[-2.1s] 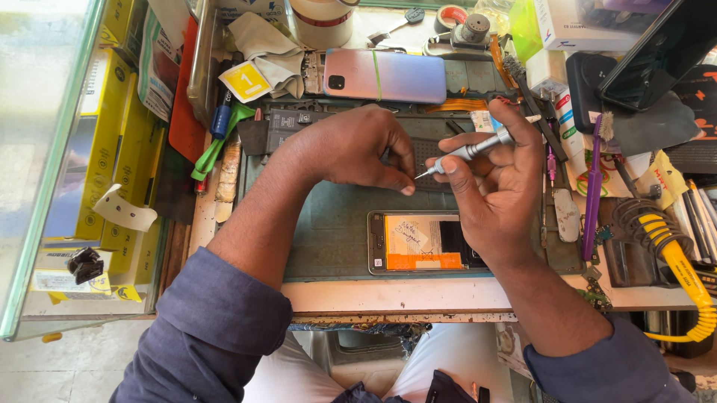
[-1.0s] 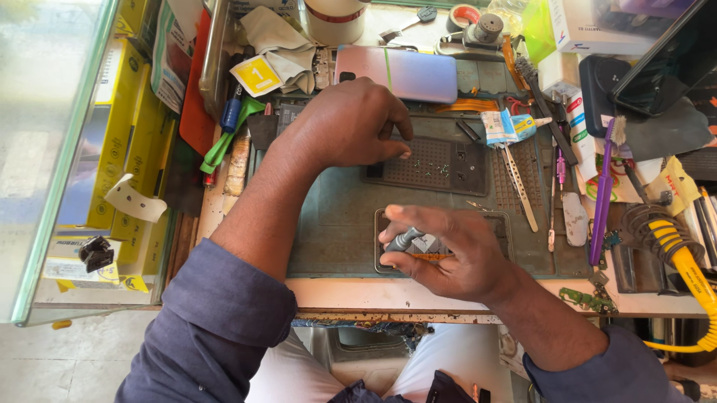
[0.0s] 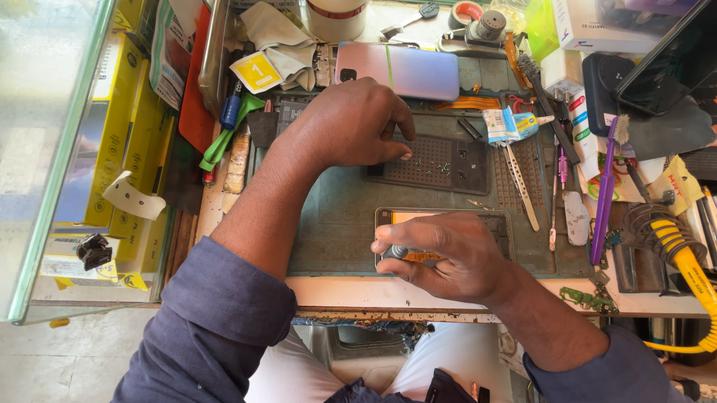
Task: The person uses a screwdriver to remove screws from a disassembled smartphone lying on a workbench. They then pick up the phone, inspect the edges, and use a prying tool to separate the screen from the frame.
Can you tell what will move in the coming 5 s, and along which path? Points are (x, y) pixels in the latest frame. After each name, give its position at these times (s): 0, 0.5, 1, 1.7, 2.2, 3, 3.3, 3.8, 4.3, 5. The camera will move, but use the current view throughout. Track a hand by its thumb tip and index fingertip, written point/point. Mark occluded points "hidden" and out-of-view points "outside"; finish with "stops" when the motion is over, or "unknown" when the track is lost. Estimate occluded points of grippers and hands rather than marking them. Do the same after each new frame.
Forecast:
silver precision screwdriver: (395, 252) (397, 246) (396, 247) (396, 248) (393, 251) (396, 246) (395, 246) (393, 249) (399, 238) (402, 233)
right hand: (383, 272)/(385, 231) (390, 260)/(383, 221) (404, 252)/(390, 218) (414, 245)/(387, 214) (403, 248)/(382, 217) (415, 243)/(384, 210) (415, 245)/(387, 209) (412, 253)/(378, 214) (394, 255)/(388, 206) (406, 249)/(394, 196)

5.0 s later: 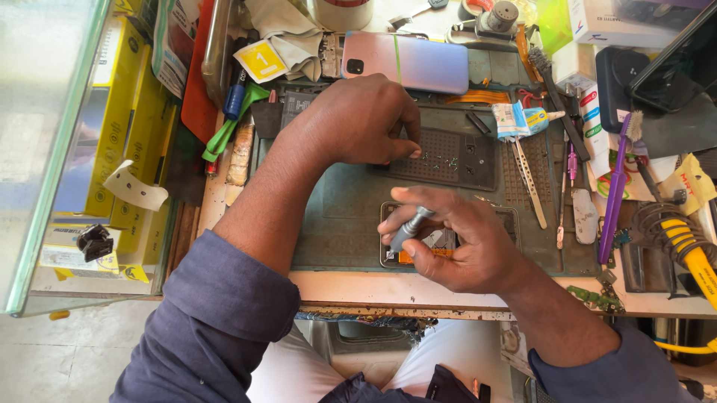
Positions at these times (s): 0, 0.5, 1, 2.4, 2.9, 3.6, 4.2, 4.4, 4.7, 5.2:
silver precision screwdriver: (409, 229) (492, 156) (589, 113) (596, 210) stops
opened smartphone with orange battery: (447, 237) (447, 237) (447, 237) (447, 237) (447, 237) (447, 237) (410, 390) (399, 373) (408, 393) outside
flat grey metal prying tool: (585, 216) (585, 216) (585, 216) (585, 216) (585, 216) (577, 284) (568, 356) (538, 401) (511, 401) (563, 274)
left hand: (407, 153)/(406, 141) (413, 169)/(430, 171) (431, 172)/(427, 159) (420, 201)/(411, 178) (433, 357)/(431, 270) (427, 342)/(413, 252) outside (390, 394)/outside outside outside
right hand: (414, 246)/(404, 191) (478, 169)/(520, 108) (546, 123)/(622, 67) (572, 169)/(570, 163) (556, 252)/(571, 237) (558, 249)/(554, 223) (564, 375)/(555, 355) outside outside (542, 294)/(583, 260)

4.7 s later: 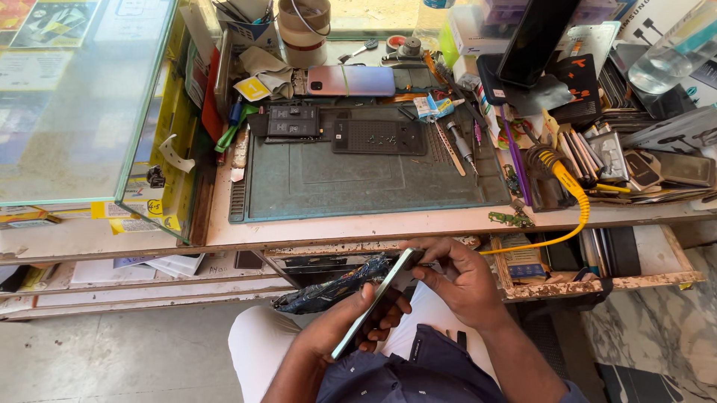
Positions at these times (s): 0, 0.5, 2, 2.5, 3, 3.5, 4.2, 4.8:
opened smartphone with orange battery: (378, 303) (361, 312) (364, 357) (315, 318) (335, 327) (358, 320) (297, 287) (315, 302)
flat grey metal prying tool: (435, 268) (459, 197) stops
left hand: (363, 281)/(405, 307) (360, 292)/(393, 290) (373, 349)/(387, 311) (330, 314)/(330, 287) (346, 325)/(349, 291) (364, 317)/(379, 291) (290, 275)/(296, 250) (303, 294)/(317, 267)
right hand: (417, 275)/(424, 265) (444, 204)/(460, 177) (379, 331)/(370, 307) (430, 289)/(449, 272) (399, 309)/(393, 313) (420, 285)/(379, 278) (631, 320)/(631, 293) (399, 320)/(390, 307)

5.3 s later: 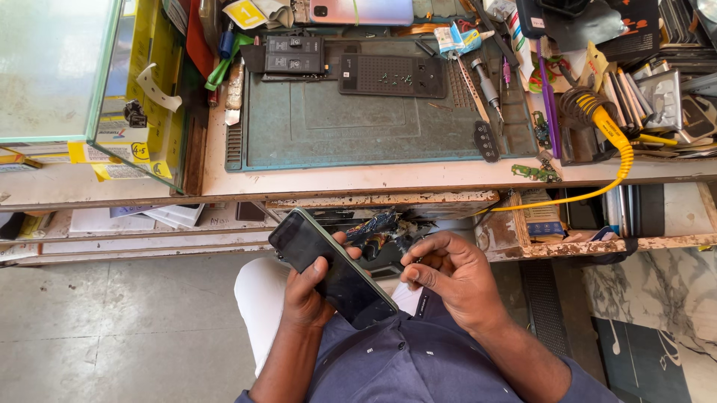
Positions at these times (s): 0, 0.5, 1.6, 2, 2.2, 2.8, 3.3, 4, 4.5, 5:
opened smartphone with orange battery: (333, 270) (339, 268) (330, 263) (331, 264) (335, 262) (327, 253) (338, 254) stops
left hand: (321, 262)/(340, 234) (328, 263)/(345, 235) (327, 257)/(342, 230) (330, 257)/(341, 230) (334, 255)/(343, 229) (326, 244)/(331, 217) (350, 249)/(350, 220) (352, 250)/(350, 220) (347, 250)/(346, 221) (345, 249)/(345, 221)
right hand: (415, 270)/(417, 254) (403, 282)/(404, 262) (391, 286)/(397, 282) (392, 283)/(398, 277) (404, 273)/(411, 265) (407, 267)/(396, 252) (400, 272)/(397, 262) (398, 269)/(403, 264) (398, 271)/(395, 270) (400, 275)/(395, 266)

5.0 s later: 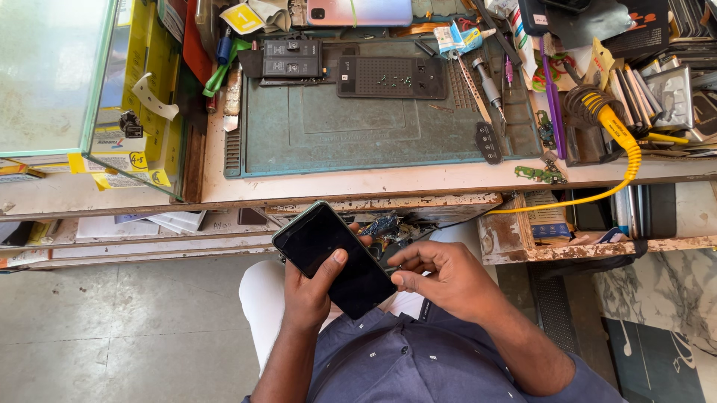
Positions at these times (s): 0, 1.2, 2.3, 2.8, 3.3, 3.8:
opened smartphone with orange battery: (334, 260) (332, 268) (354, 276) (360, 270) (362, 294) (351, 307)
small SIM card tray: (392, 269) hidden (438, 82) stops
left hand: (343, 252)/(343, 224) (335, 261)/(337, 230) (329, 274)/(328, 246) (316, 265)/(316, 249) (338, 284)/(338, 279) (325, 290)/(326, 283)
right hand: (399, 277)/(394, 268) (452, 94)/(450, 90) (382, 294)/(384, 274) (382, 298)/(379, 273) (410, 260)/(413, 234) (506, 154)/(509, 138)

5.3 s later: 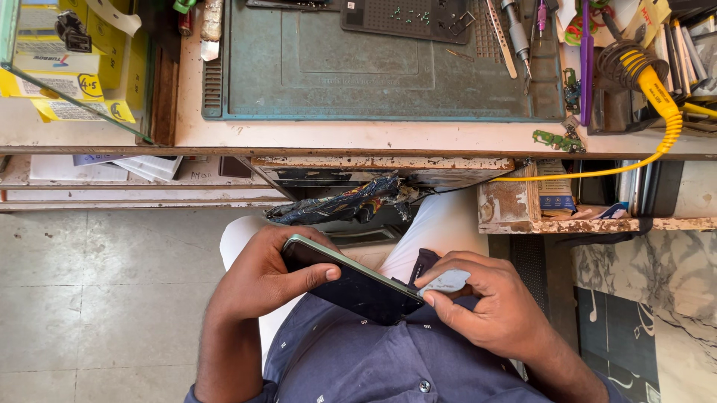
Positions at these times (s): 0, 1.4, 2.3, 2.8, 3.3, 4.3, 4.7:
opened smartphone with orange battery: (353, 280) (356, 280) (388, 287) (414, 289) (415, 288) (427, 300) (423, 281)
flat grey metal prying tool: (446, 282) (430, 296) (414, 274) (398, 223) (452, 237) (439, 256) (471, 224)
left hand: (335, 275)/(334, 267) (343, 273)/(340, 267) (385, 283)/(382, 270) (426, 296)/(414, 260) (414, 286)/(401, 267) (438, 300)/(432, 271) (420, 269)/(429, 245)
right hand: (431, 299)/(424, 284) (418, 304)/(413, 290) (405, 281)/(402, 257) (415, 235)/(411, 210) (437, 256)/(448, 248) (448, 258)/(443, 240) (460, 242)/(468, 228)

